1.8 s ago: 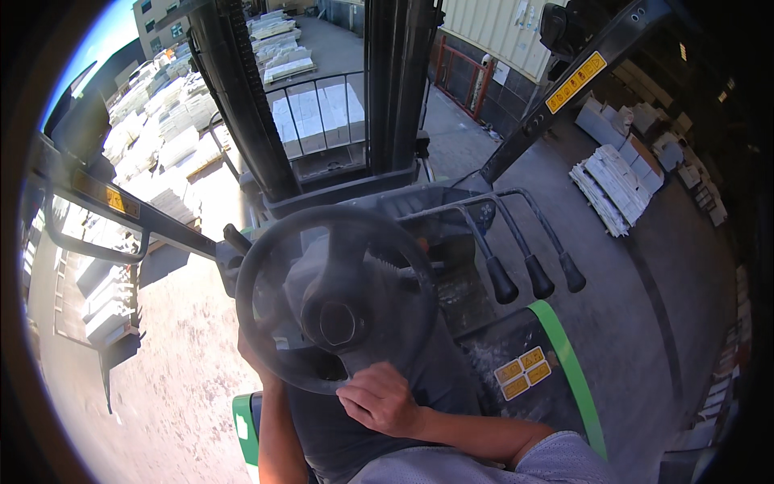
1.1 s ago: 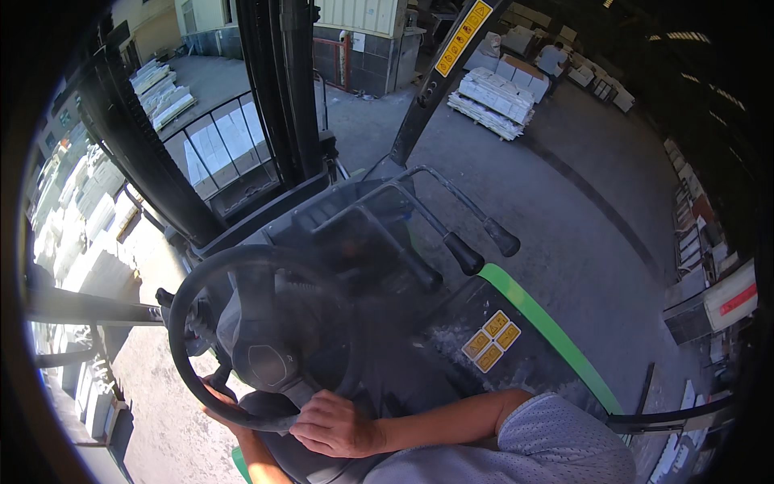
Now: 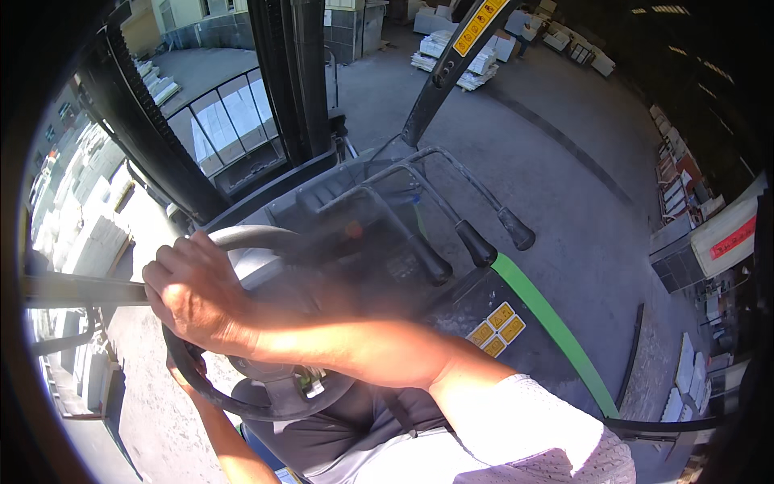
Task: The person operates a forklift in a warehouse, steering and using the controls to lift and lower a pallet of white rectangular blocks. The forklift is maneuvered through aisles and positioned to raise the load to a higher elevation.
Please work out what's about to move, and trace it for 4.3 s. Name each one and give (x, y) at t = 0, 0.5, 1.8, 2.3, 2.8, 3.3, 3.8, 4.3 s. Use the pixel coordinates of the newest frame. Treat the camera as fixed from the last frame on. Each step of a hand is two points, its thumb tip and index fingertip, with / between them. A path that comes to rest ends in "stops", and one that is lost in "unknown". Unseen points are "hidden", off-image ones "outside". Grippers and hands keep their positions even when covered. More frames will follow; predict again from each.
black steering wheel: (260, 327) (255, 348) (293, 288) (251, 237) (334, 228) (345, 244) (321, 258) (307, 214)
stack of white rectangular blocks: (232, 123) (170, 170) (186, 168) (187, 125) (332, 80) (281, 139) (232, 176) (221, 145)
left hand: (179, 343)/(187, 341) (184, 342)/(187, 335) (207, 299)/(219, 302) (185, 250)/(196, 252) (239, 264)/(241, 266) (247, 274)/(257, 273) (238, 276)/(248, 277) (232, 234)/(242, 240)
right hand: (157, 290)/(159, 285) (309, 414)/(305, 409) (201, 351)/(201, 345) (252, 316)/(250, 310) (379, 291)/(384, 286) (395, 230)/(396, 228) (300, 184)/(300, 181) (300, 139)/(301, 135)

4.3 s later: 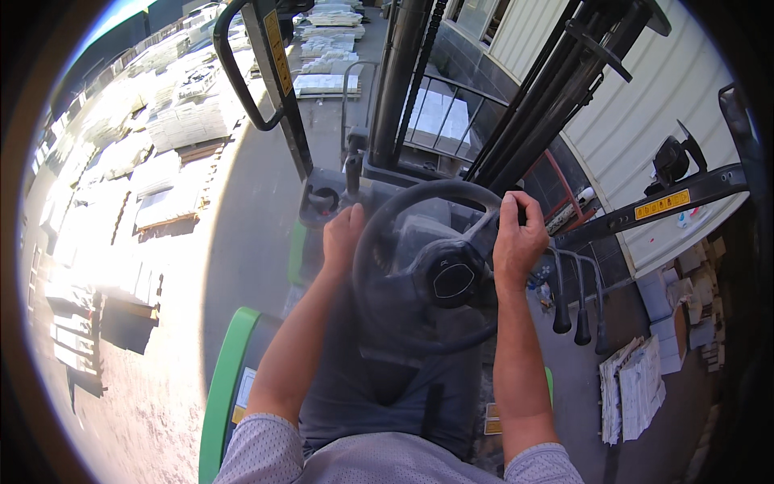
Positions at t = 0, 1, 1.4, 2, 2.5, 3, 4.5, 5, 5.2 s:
black steering wheel: (440, 269) (446, 179) (443, 155) (430, 114) stops
black-knobbed control lever: (561, 305) (561, 305) (561, 305) (531, 182) (521, 143) (539, 163) stops
black-knobbed control lever: (583, 317) (583, 317) (583, 317) (583, 317) (583, 317) (534, 147) (552, 138) (571, 167) (560, 181)
stack of white rectangular blocks: (438, 121) (427, 86) (424, 78) (423, 67) (421, 61) (421, 62) (420, 66) (421, 78) (421, 78)
left hand: (356, 205)/(357, 220) (370, 147)/(370, 162) (370, 134)/(370, 148) (364, 119)/(364, 133) (347, 115)/(353, 129) (347, 111)/(350, 127) (347, 126)/(354, 134) (362, 127)/(369, 145) (358, 129)/(365, 146)
right hand: (508, 198)/(510, 195) (511, 161)/(510, 160) (499, 182)/(499, 179) (535, 176)/(537, 172) (521, 132)/(523, 134) (526, 117)/(527, 119) (554, 123)/(555, 134) (571, 159)/(572, 168) (562, 179)/(568, 182)

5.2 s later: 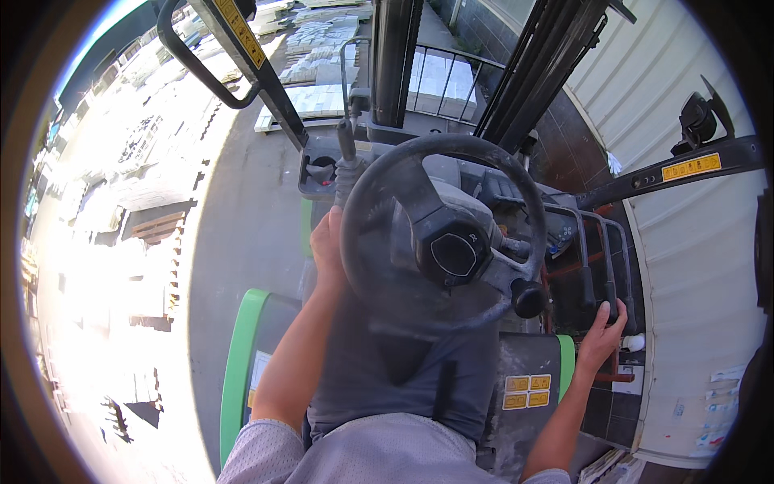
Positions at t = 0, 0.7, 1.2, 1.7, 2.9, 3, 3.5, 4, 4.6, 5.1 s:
black steering wheel: (444, 236) (529, 261) (533, 288) (452, 380) outside (378, 483) (378, 483) outside outside outside
black-knobbed control lever: (588, 278) (588, 278) (588, 278) (588, 278) (588, 278) (537, 479) outside hidden hidden hidden
left hand: (334, 208)/(348, 227) (422, 221)/(428, 232) (430, 245)/(434, 254) (332, 337)/(349, 339) (315, 456)/(329, 452) (272, 463)/(285, 457) (258, 479)/(267, 468) outside/(249, 483) outside outside
right hand: (613, 303)/(620, 299) (586, 280)/(589, 279) (584, 318)/(588, 314) (513, 432)/(514, 430) outside outside outside outside outside outside

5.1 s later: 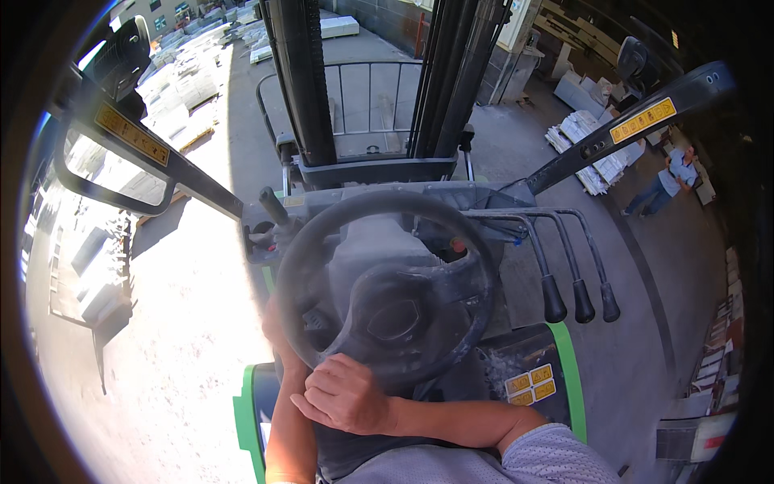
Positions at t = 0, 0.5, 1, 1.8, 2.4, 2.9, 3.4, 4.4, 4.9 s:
black steering wheel: (387, 296) (390, 302) (348, 276) (373, 261) (378, 284) (388, 281) (374, 257) (330, 197) (337, 169)
black-knobbed control lever: (579, 290) (579, 290) (579, 290) (579, 290) (579, 290) (579, 290) (579, 290) (579, 290) (487, 115)
left hand: (287, 303)/(289, 300) (240, 264)/(268, 261) (341, 333)/(354, 337) (369, 323)/(373, 329) (370, 338)/(378, 350) (274, 318)/(292, 310) (258, 263)/(272, 266) (243, 217)/(251, 217) (239, 193)/(251, 213)
right hand: (298, 396)/(317, 397) (458, 348)/(467, 356) (226, 279)/(241, 279) (392, 163)/(405, 182) (413, 194)/(422, 209) (459, 309)/(469, 315) (260, 254)/(276, 257) (285, 222)/(293, 212) (497, 126)/(503, 122)

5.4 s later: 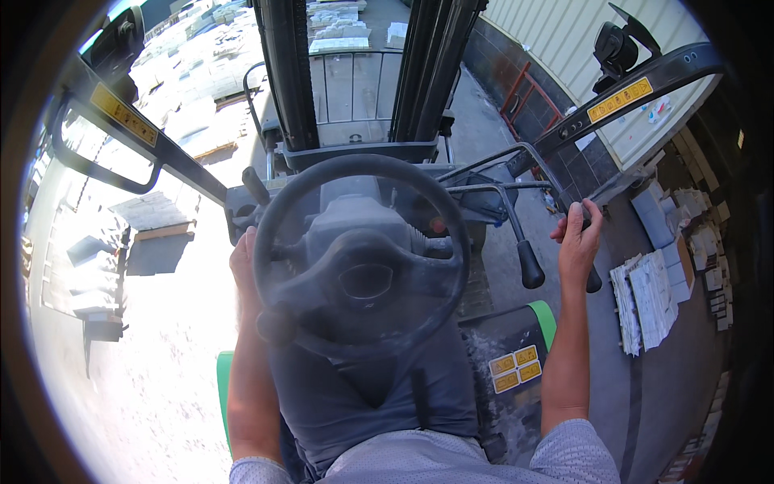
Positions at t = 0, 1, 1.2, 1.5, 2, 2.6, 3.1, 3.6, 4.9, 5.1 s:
black steering wheel: (362, 259) (362, 259) (345, 192) (341, 176) (333, 156) (341, 136) (345, 124) (346, 109) (345, 95) (345, 95)
black-knobbed control lever: (571, 208) (529, 224) (529, 224) (529, 224) (529, 224) (529, 224) (529, 224) (529, 224) (468, 114) (467, 112)
left hand: (255, 226)/(269, 234) (252, 183)/(270, 194) (252, 174)/(270, 187) (259, 164)/(268, 176) (260, 149)/(262, 156) (265, 123)/(272, 140) (275, 117)/(280, 120) (280, 98)/(289, 111) (292, 100)/(286, 104) (282, 96)/(288, 106)
right hand: (575, 203)/(580, 200) (290, 293)/(292, 252) (258, 254)/(257, 221) (246, 227)/(248, 210) (261, 221)/(263, 208) (371, 178)/(377, 164) (361, 166)/(368, 153) (316, 154)/(320, 140) (470, 131)/(479, 132) (469, 129)/(478, 129)

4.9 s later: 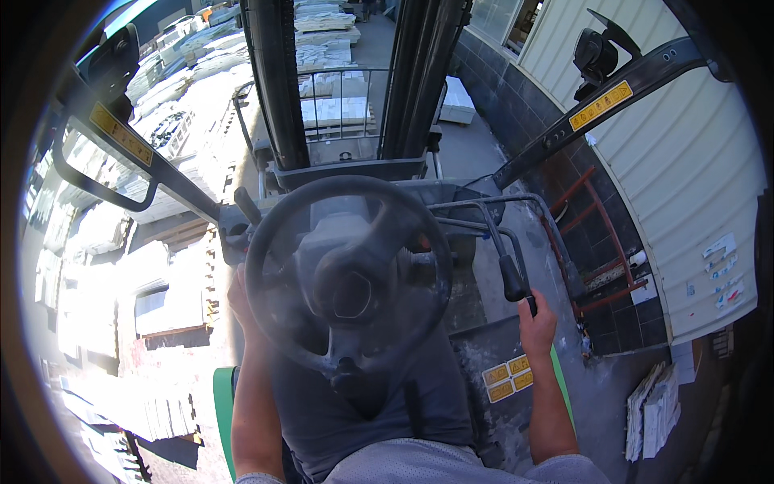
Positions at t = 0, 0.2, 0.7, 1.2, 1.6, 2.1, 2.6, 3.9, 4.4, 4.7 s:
black steering wheel: (348, 277) (348, 277) (348, 277) (348, 277) (349, 299) (386, 375) (456, 444) outside outside outside
black-knobbed control lever: (528, 295) (528, 295) (526, 281) (545, 287) stops
pallet of long white slabs: (336, 113) (336, 113) (336, 113) (336, 113) (335, 116) (338, 138) (393, 182) (399, 251) (372, 361) (378, 404)
left hand: (264, 270)/(257, 272) (248, 266)/(260, 275) (263, 284)/(263, 278) (274, 279)/(263, 277) (269, 302)/(261, 298) (289, 375)/(287, 375) (327, 424)/(332, 420) (195, 457)/(192, 444) outside (171, 483)/(170, 480)
right hand: (521, 298)/(530, 291) (521, 297)/(530, 288) (518, 284)/(527, 274) (403, 346)/(412, 324) (330, 399)/(331, 390) (489, 353)/(491, 349) outside outside unknown

